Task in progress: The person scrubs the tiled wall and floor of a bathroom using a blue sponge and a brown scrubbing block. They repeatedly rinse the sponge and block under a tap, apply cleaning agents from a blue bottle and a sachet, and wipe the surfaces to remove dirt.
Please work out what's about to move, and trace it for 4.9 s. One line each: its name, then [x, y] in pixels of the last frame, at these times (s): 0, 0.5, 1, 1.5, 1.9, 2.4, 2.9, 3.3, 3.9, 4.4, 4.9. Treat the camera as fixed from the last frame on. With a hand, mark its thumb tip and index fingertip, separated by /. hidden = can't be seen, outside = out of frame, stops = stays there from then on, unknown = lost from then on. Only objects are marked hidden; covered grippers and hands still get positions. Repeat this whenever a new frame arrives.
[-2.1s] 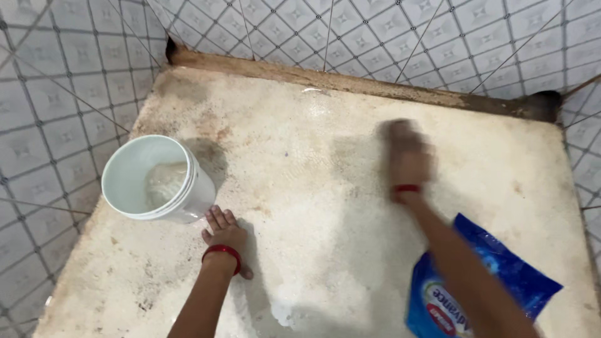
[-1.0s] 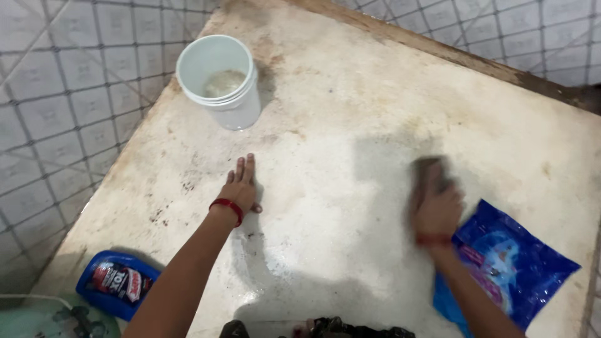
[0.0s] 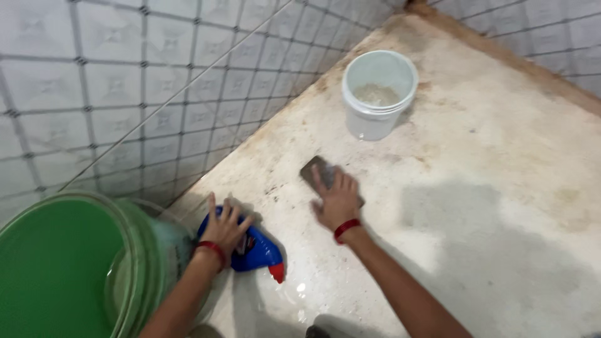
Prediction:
brown scrubbing block: [329, 183] [328, 194] [345, 186] stops
blue cleaner bottle with red cap: [242, 246] [276, 243] outside outside outside outside outside outside outside outside outside
left hand: [234, 250]/[251, 212] [254, 225]/[264, 216] outside outside [584, 281]/outside [570, 284]/outside [566, 284]/outside [585, 284]/outside [583, 284]/outside [583, 284]/outside [578, 282]/outside
right hand: [311, 203]/[315, 169] [333, 239]/[344, 207] [578, 273]/[594, 270] outside outside outside outside outside outside outside outside

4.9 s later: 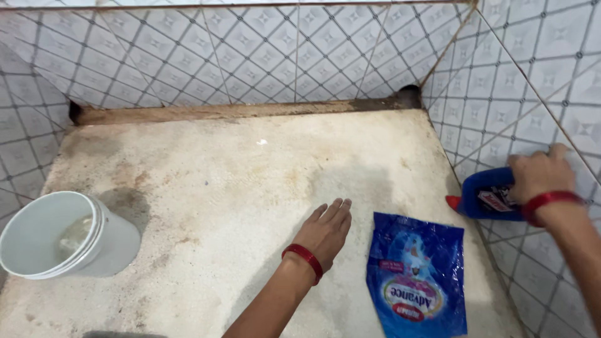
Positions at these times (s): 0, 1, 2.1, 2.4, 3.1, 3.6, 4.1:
blue cleaner bottle with red cap: [498, 195] [322, 113] [336, 105] stops
blue detergent sachet: [417, 275] [417, 275] [241, 229] [359, 166] [409, 178] [415, 148] [433, 247]
left hand: [324, 244]/[345, 214] [303, 240]/[315, 209] [295, 242]/[307, 207] [263, 247]/[267, 213] [265, 277]/[265, 223] [271, 249]/[266, 223] [246, 320]/[252, 243]
right hand: [509, 184]/[510, 165] [335, 117]/[331, 111] [232, 254]/[226, 216] [338, 181]/[344, 153] [392, 187]/[400, 160] [398, 158]/[406, 133] [412, 258]/[408, 227]

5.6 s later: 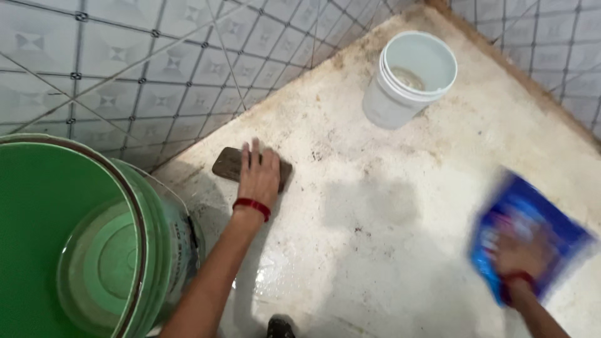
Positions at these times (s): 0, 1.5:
brown scrubbing block: [252, 169] [416, 185]
blue detergent sachet: [528, 235] outside
left hand: [267, 173]/[272, 153] [418, 208]/[435, 196]
right hand: [494, 228]/[507, 215] [592, 273]/outside

